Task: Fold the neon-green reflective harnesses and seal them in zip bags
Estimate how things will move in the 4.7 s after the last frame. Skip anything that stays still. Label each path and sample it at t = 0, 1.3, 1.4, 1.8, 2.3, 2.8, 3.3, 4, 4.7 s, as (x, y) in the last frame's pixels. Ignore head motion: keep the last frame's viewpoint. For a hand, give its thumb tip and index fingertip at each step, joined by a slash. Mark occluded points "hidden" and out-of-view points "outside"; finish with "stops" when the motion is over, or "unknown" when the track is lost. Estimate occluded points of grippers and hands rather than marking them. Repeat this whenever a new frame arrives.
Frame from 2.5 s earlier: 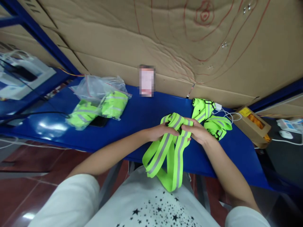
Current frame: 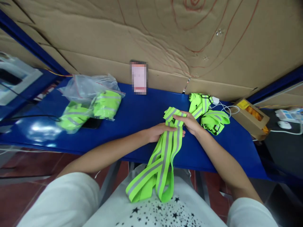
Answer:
neon-green reflective harness: (165, 150) (163, 150) (163, 146) (168, 141) (169, 137) (169, 136) (170, 134) (171, 134) (172, 133)
left hand: (178, 129)/(183, 128) (168, 133)/(177, 128) (169, 129)/(178, 127) (172, 117)/(178, 126) (173, 128)/(178, 123) (174, 126)/(177, 123) (169, 121)/(176, 115) (177, 135)/(178, 127) (166, 122)/(177, 117)
right hand: (174, 115)/(173, 116) (171, 127)/(170, 117) (172, 125)/(171, 116) (176, 124)/(169, 118) (177, 120)/(175, 110) (174, 125)/(173, 115) (175, 124)/(174, 114) (176, 125)/(176, 114) (178, 125)/(174, 116)

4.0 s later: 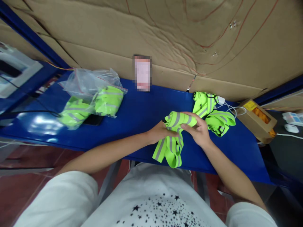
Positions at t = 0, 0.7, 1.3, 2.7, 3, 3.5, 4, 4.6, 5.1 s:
neon-green reflective harness: (174, 134) (176, 134) (173, 128) (178, 124) (176, 128) (174, 124) stops
left hand: (180, 136)/(181, 127) (171, 122)/(181, 117) (173, 125)/(176, 111) (163, 107)/(183, 121) (173, 118)/(176, 118) (174, 129)/(176, 111) (178, 132)/(180, 110) (178, 133)/(181, 121) (177, 135)/(175, 104)
right hand: (181, 125)/(181, 114) (181, 125)/(178, 116) (184, 123)/(181, 107) (179, 125)/(182, 112) (177, 134)/(175, 126) (180, 120)/(181, 106) (179, 124)/(181, 107) (176, 133)/(177, 109) (172, 134)/(175, 113)

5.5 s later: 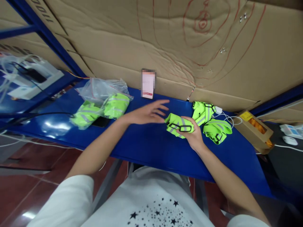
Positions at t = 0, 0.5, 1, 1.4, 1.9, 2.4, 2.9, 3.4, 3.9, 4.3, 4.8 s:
neon-green reflective harness: (178, 125) (180, 122) (181, 122) (185, 121) (186, 119) (189, 118) (182, 126) (182, 130) (179, 133) stops
clear zip bag: hidden (101, 88) (68, 44) (155, 127) (158, 129) (156, 126) (156, 125) (155, 133) (155, 135) (156, 136) (155, 131)
left hand: (165, 122)/(170, 102) (107, 85)/(90, 89) (79, 75)/(55, 44) (162, 159)/(184, 145) (159, 143)/(169, 125) (170, 138)/(176, 114) (172, 136)/(178, 111) (172, 143)/(180, 116) (173, 147)/(183, 122) (174, 147)/(184, 122) (173, 144)/(183, 125)
right hand: (176, 131)/(181, 118) (179, 125)/(184, 116) (179, 125)/(185, 116) (183, 123)/(189, 115) (185, 121)/(191, 115) (188, 119)/(195, 113) (182, 127)/(183, 118) (181, 133)/(180, 123) (176, 136)/(177, 124) (174, 135)/(177, 120) (175, 134)/(176, 120)

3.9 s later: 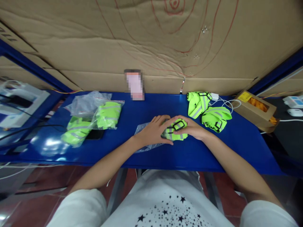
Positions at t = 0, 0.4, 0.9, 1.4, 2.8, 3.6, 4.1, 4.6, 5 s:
neon-green reflective harness: (176, 130) (175, 130) (174, 129) (173, 127) (167, 128) stops
clear zip bag: (151, 137) (152, 138) (150, 133) (147, 131) (147, 135) stops
left hand: (173, 145)/(178, 118) (174, 145)/(178, 118) (173, 142)/(179, 121) (174, 137)/(179, 119) (166, 141)/(164, 125) (169, 141)/(166, 125) (171, 142)/(165, 126) (173, 141)/(168, 126) (173, 140)/(167, 127)
right hand: (173, 134)/(172, 121) (170, 133)/(172, 117) (171, 131)/(170, 117) (171, 125)/(175, 117) (167, 139)/(168, 115) (166, 134)/(165, 124) (167, 135)/(164, 124) (173, 133)/(173, 124) (170, 133)/(171, 125)

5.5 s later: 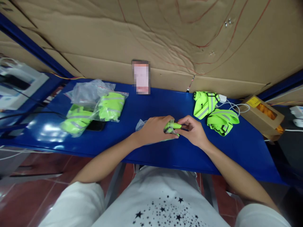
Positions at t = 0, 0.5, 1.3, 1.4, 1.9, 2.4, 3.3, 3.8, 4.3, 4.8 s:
neon-green reflective harness: (170, 128) (170, 128) (166, 129) (166, 129) (165, 132) (163, 131) (162, 129) (163, 130) (159, 141) (155, 146)
clear zip bag: (153, 132) (154, 132) (155, 133) (155, 133) (158, 133) (161, 131) (161, 129) (162, 130) (160, 138) (157, 142)
left hand: (178, 137)/(173, 125) (177, 135)/(173, 124) (174, 133)/(174, 125) (175, 132)/(174, 125) (175, 133)/(175, 125) (179, 127)/(176, 116) (164, 109)/(164, 107) (165, 109)/(167, 109) (171, 119)/(174, 121) (174, 128)/(175, 125)
right hand: (175, 131)/(179, 126) (177, 129)/(176, 126) (174, 138)/(171, 128) (174, 139)/(170, 128) (171, 147)/(166, 130) (178, 130)/(176, 122) (182, 119)/(180, 119) (178, 124)/(175, 117) (173, 138)/(167, 133) (167, 147)/(165, 144)

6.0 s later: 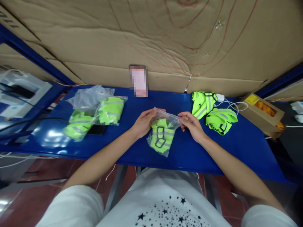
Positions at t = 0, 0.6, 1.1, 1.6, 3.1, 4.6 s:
neon-green reflective harness: (161, 136) (165, 134) (165, 134) (165, 134) (167, 138) (167, 141)
clear zip bag: (162, 132) (166, 131) (166, 130) (166, 131) (167, 135) (167, 138)
left hand: (158, 108)/(165, 111) (157, 108)/(165, 108) (160, 112)/(166, 109) (160, 112)/(167, 110) (165, 121)/(170, 115) (167, 123)/(171, 117)
right hand: (180, 118)/(178, 117) (184, 115)/(183, 118) (182, 117)/(184, 120) (181, 117)/(183, 120) (180, 119)/(181, 122) (178, 122)/(180, 124)

